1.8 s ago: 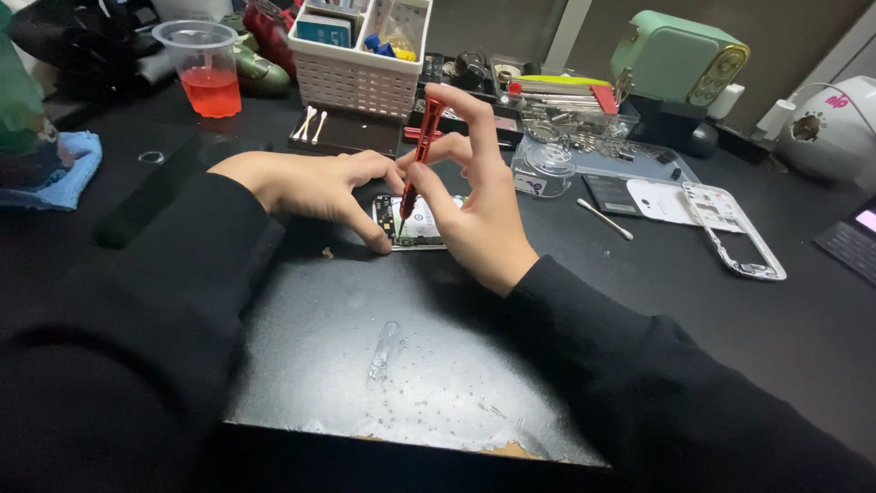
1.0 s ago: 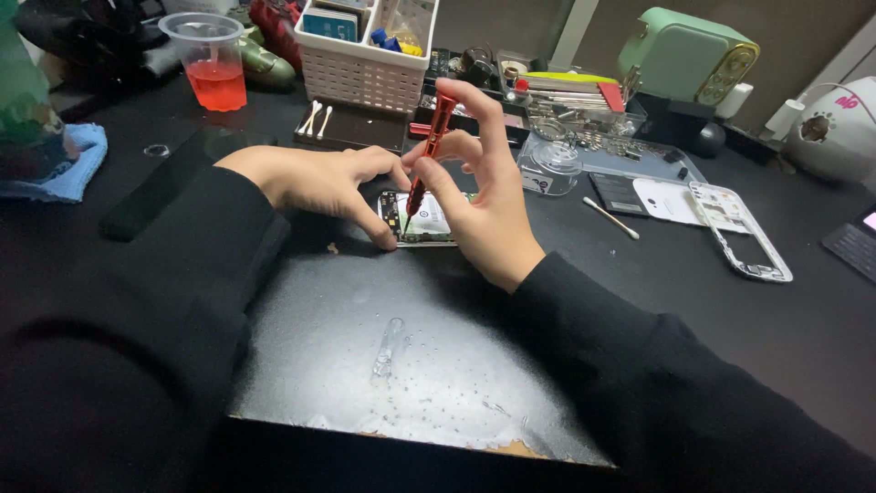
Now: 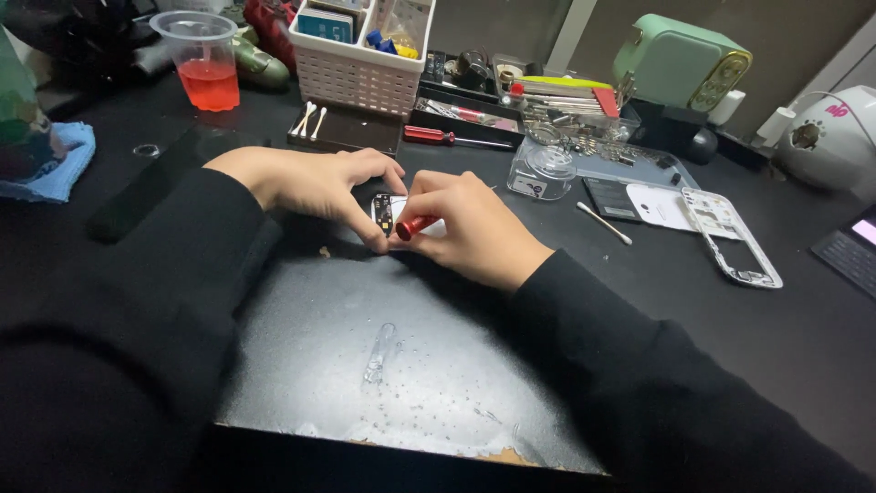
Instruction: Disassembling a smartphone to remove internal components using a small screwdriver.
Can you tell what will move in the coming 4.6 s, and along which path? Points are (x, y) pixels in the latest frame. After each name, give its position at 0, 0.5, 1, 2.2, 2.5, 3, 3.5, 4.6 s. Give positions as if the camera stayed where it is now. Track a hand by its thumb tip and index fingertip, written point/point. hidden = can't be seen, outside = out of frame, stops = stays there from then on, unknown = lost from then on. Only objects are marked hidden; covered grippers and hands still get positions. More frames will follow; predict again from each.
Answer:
red precision screwdriver: (422, 222) (395, 241) (392, 236) (566, 132) (531, 138) (570, 131) (614, 143) (574, 151)
opened smartphone with exposed circuit board: (430, 226) (381, 209) (383, 209) (445, 220) (446, 209) (442, 206) stops
left hand: (385, 258)/(403, 206) (384, 259)/(396, 209) (383, 257)/(399, 207) (389, 256)/(401, 204) (390, 251)/(404, 193) (383, 247)/(405, 182) (381, 244)/(403, 190) (389, 247)/(408, 189)
right hand: (397, 243)/(398, 238) (408, 241)/(405, 226) (405, 235)/(409, 223) (607, 101)/(579, 95) (557, 110)/(530, 118) (557, 114)/(539, 118) (580, 115)/(587, 130) (555, 118)/(534, 118)

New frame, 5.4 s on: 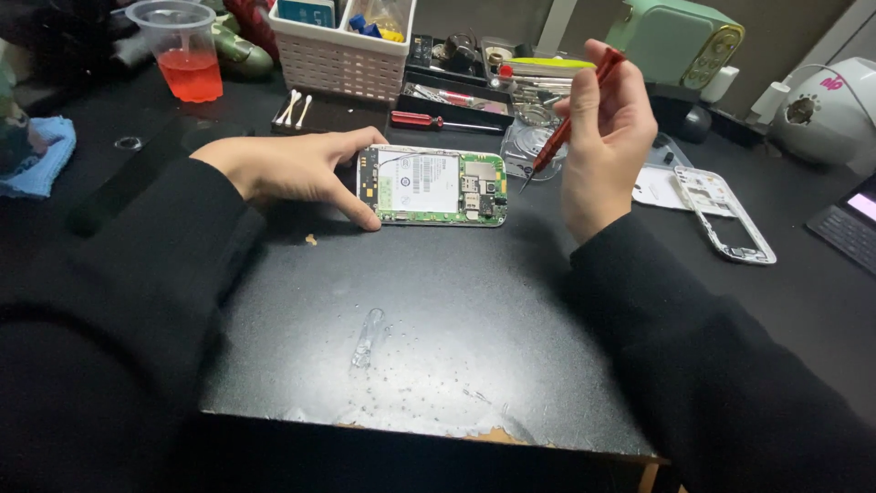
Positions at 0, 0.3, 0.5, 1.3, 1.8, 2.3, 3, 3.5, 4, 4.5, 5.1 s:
red precision screwdriver: (568, 122) (563, 128) (564, 131) (574, 128) (509, 149) (507, 146) (504, 149) (502, 147) (504, 148) (502, 145) (521, 170)
left hand: (371, 229)/(396, 176) (372, 230)/(395, 178) (371, 230)/(394, 178) (374, 229)/(396, 178) (385, 237)/(401, 174) (388, 243)/(404, 173) (389, 241)/(406, 173) (394, 238)/(410, 169) (391, 242)/(408, 170) (396, 240)/(414, 167) (397, 241)/(410, 176)
right hand: (585, 71)/(586, 47) (583, 78)/(603, 52) (579, 81)/(608, 64) (585, 82)/(604, 68) (473, 164)/(475, 159) (476, 160)/(476, 162) (474, 158)/(479, 152) (480, 163)/(483, 161) (480, 157)/(487, 163) (484, 156)/(488, 162) (463, 215)/(477, 153)

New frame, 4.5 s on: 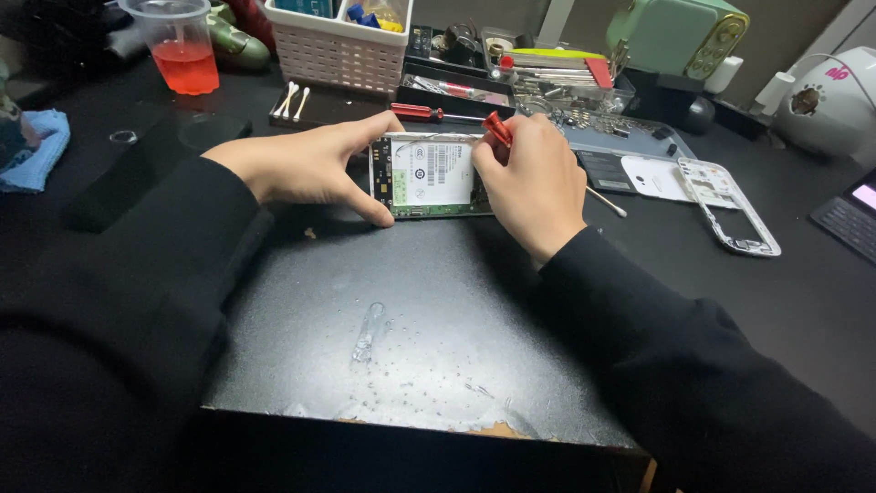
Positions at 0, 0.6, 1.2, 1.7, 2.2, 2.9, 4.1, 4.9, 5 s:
red precision screwdriver: (504, 136) (524, 160) (517, 165) (466, 190) (457, 200) (433, 223) (552, 175) (568, 161) (568, 162)
opened smartphone with exposed circuit board: (442, 175) (442, 180) (445, 192) (437, 193) (432, 197) (428, 194) (455, 200) stops
left hand: (397, 232)/(415, 158) (399, 233)/(411, 168) (396, 233)/(404, 164) (396, 233)/(408, 165) (394, 235)/(410, 168) (394, 231)/(406, 169) (436, 227)/(427, 222) stops
right hand: (485, 146)/(490, 152) (465, 207)/(479, 144) (465, 220)/(480, 165) (445, 225)/(452, 208) (439, 227)/(453, 214) (436, 233)/(444, 213) (574, 155)/(562, 167) (598, 137)/(588, 147) (598, 136)/(588, 148)

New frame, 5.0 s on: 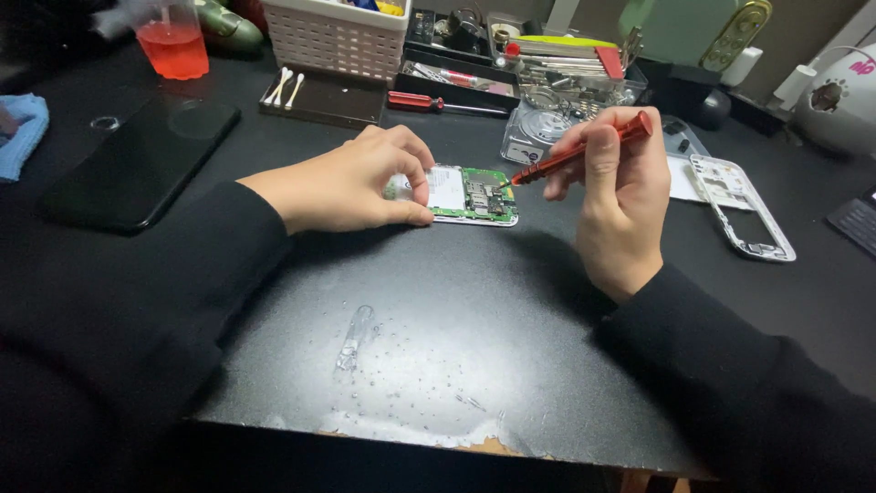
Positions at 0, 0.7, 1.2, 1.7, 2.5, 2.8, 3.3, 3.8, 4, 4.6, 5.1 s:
red precision screwdriver: (568, 156) (526, 166) (500, 170) (497, 170) (466, 123) (451, 125) (454, 125) (459, 125) stops
right hand: (602, 128)/(591, 141) (555, 143)/(547, 156) (527, 141)/(525, 154) (523, 140)/(519, 153) (456, 111)/(489, 68) (428, 134)/(461, 52) (442, 137)/(468, 51) (460, 135)/(478, 47) (433, 137)/(482, 52) (442, 136)/(481, 47) (441, 138)/(486, 48)

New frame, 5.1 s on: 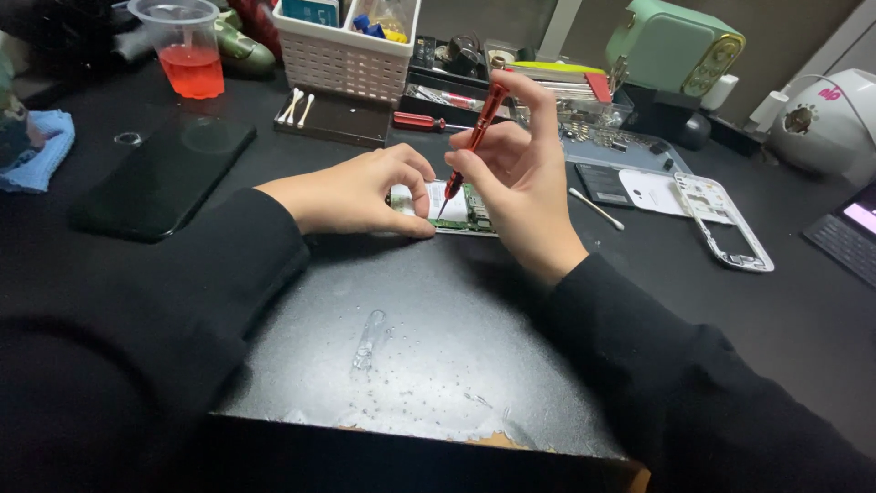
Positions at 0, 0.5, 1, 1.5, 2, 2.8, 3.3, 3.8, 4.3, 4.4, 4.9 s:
red precision screwdriver: (471, 145) (479, 149) (478, 143) (460, 198) (435, 221) (485, 160) (477, 159) (474, 152) (479, 155) (480, 153) (472, 149)
opened smartphone with exposed circuit board: (449, 208) (448, 206) (449, 206) (436, 203) (421, 199) (446, 205) stops
right hand: (450, 157)/(491, 79) (475, 156)/(501, 87) (474, 140)/(499, 73) (435, 220)/(444, 218) (437, 222)/(443, 208) (501, 121)/(487, 125) (487, 121)/(472, 127) (467, 128)/(447, 115) (469, 124)/(535, 57) (479, 122)/(537, 57) (452, 122)/(551, 39)

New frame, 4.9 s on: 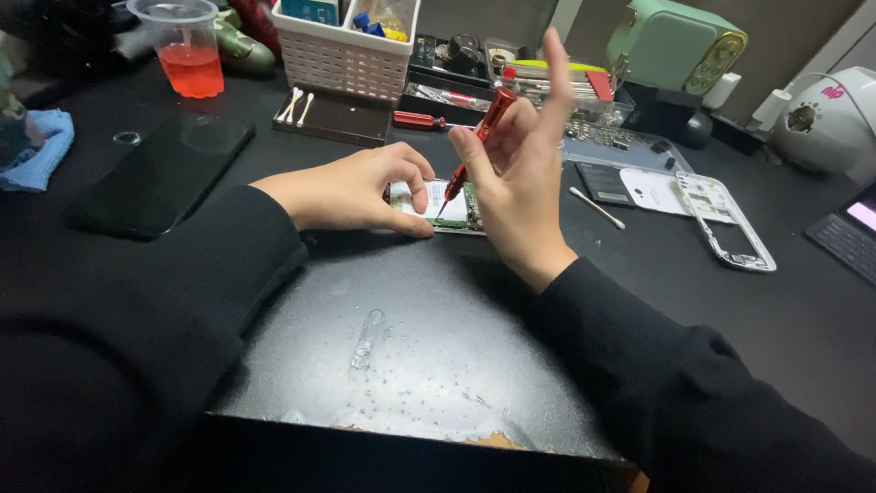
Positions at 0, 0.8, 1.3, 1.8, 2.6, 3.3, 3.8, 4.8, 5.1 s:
red precision screwdriver: (474, 149) (466, 143) (467, 146) (477, 146) (545, 141) (594, 140) (622, 140) (566, 146) (580, 148)
opened smartphone with exposed circuit board: (449, 207) (449, 206) (451, 208) (452, 206) (446, 219) (446, 219) (471, 218) (481, 208) (487, 202)
left hand: (427, 236)/(418, 221) (427, 235)/(418, 223) (437, 230)/(435, 224) (444, 223)/(430, 227) (446, 178)/(433, 194) (505, 159)/(494, 166) (429, 239)/(406, 162) (432, 244)/(414, 165) (432, 244)/(419, 161)
right hand: (454, 122)/(553, 38) (469, 138)/(487, 75) (459, 140)/(484, 82) (480, 132)/(493, 79) (536, 126)/(537, 96) (460, 195)/(462, 173) (658, 115)/(676, 106) (604, 119)/(623, 117) (616, 114)/(634, 110)

